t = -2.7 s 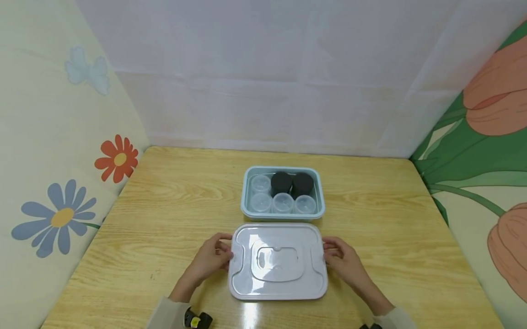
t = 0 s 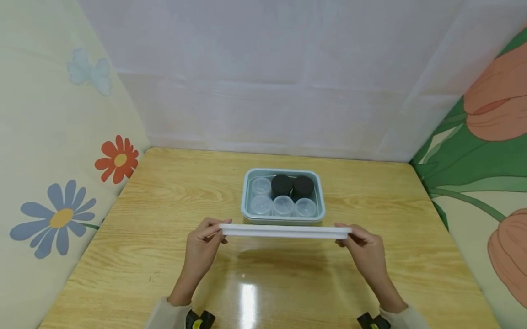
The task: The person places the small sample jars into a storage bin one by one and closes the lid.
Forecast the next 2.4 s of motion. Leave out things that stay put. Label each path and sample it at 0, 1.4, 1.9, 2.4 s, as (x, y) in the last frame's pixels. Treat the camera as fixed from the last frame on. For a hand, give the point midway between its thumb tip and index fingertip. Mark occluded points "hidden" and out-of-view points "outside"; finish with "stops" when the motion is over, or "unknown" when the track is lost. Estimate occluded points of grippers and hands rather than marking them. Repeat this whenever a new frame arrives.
white plastic bin lid: (284, 231) (283, 214) (281, 205) hidden
left hand: (220, 226) (224, 212) (227, 204) unknown
right hand: (328, 230) (323, 216) (316, 205) unknown

